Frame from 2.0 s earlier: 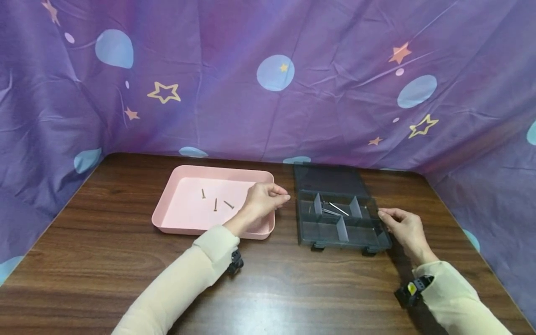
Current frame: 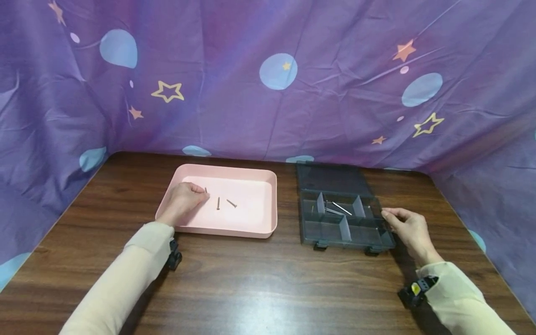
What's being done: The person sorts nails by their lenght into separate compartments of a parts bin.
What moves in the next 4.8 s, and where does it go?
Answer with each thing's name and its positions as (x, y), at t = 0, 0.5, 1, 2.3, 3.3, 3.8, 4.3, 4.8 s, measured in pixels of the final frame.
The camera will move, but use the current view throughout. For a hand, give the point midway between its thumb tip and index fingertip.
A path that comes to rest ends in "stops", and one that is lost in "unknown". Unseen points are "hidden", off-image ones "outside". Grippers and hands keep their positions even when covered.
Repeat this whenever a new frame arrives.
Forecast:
short brass nail: (206, 191) (207, 191) (206, 191) (290, 188) (316, 196) (314, 204) (312, 208) (312, 208)
left hand: (215, 195) (213, 197) (211, 199) (295, 194) (322, 199) (321, 200) (317, 198) (287, 193)

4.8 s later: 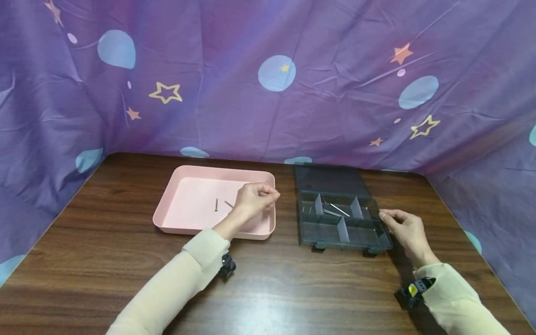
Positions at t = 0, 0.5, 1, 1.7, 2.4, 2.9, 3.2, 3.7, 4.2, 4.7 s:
short brass nail: (216, 205) hidden hidden (217, 206) (217, 203) (216, 204) (215, 203) (220, 197) (242, 193) (270, 192)
left hand: (285, 195) (256, 194) (237, 197) (227, 203) (225, 207) (223, 208) (221, 207) (227, 202) (248, 199) (275, 198)

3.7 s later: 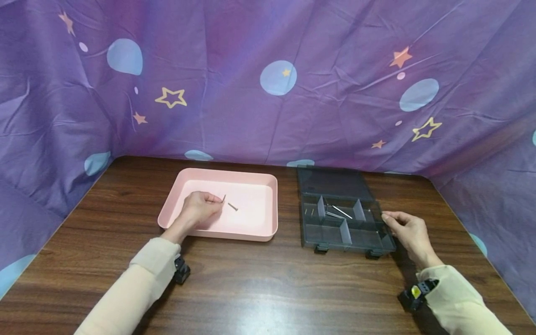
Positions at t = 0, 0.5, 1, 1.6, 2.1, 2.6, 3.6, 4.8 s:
short brass nail: (224, 199) (245, 194) (272, 193) (301, 198) (313, 200) (316, 205) (315, 212) (315, 212)
left hand: (230, 204) (251, 200) (277, 200) (306, 203) (317, 205) (321, 206) (317, 207) (260, 201)

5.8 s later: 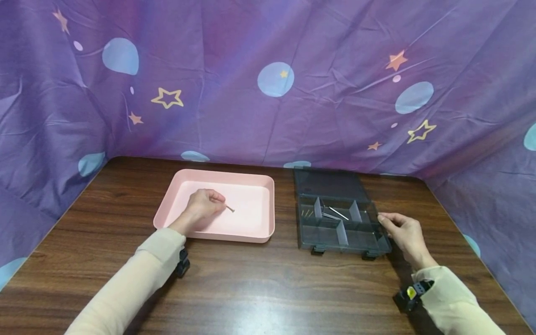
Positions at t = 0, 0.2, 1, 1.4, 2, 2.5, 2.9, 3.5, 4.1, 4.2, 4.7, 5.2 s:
short brass nail: (229, 208) (229, 209) (230, 208) (231, 207) (230, 205) (235, 200) (256, 197) (294, 197) (312, 199) (312, 199) (311, 207) (310, 218)
left hand: (233, 203) (233, 204) (235, 206) (235, 207) (233, 205) (239, 203) (259, 199) (296, 201) (314, 202) stops

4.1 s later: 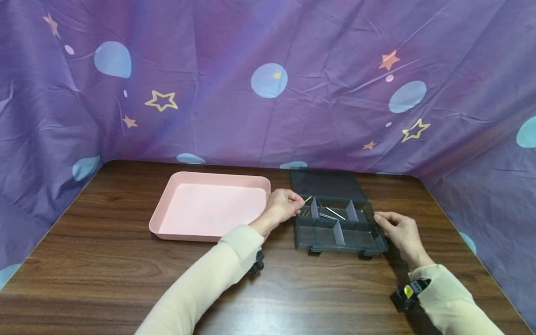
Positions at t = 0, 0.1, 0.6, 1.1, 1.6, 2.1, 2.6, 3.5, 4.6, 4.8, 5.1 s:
short brass nail: (307, 199) (308, 199) (306, 207) (305, 219) stops
dark translucent parts bin lid: (326, 184) (326, 184) (326, 184) (326, 184) (326, 184) (326, 184) (326, 184) (325, 184) (333, 175) (336, 174) (339, 179)
left hand: (310, 203) (310, 203) (311, 203) (310, 200) (306, 190) (301, 182) (298, 179) (299, 183) (303, 175) (305, 176) (305, 180)
right hand: (380, 213) (379, 213) (380, 213) (378, 214) (383, 214) (380, 201) (376, 193) (364, 192) (375, 187) (380, 187) (385, 192)

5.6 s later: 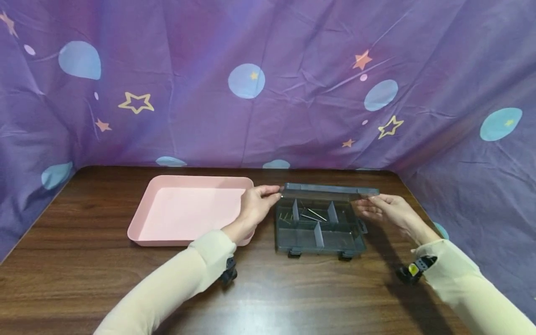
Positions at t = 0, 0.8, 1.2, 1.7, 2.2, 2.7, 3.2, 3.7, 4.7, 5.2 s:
dark translucent parts bin lid: (324, 194) (321, 214) (320, 219) stops
left hand: (288, 191) (287, 209) (287, 215) (287, 218) (288, 223) (290, 228) stops
right hand: (370, 197) (367, 211) (365, 217) (363, 221) (362, 223) (363, 229) (363, 232) stops

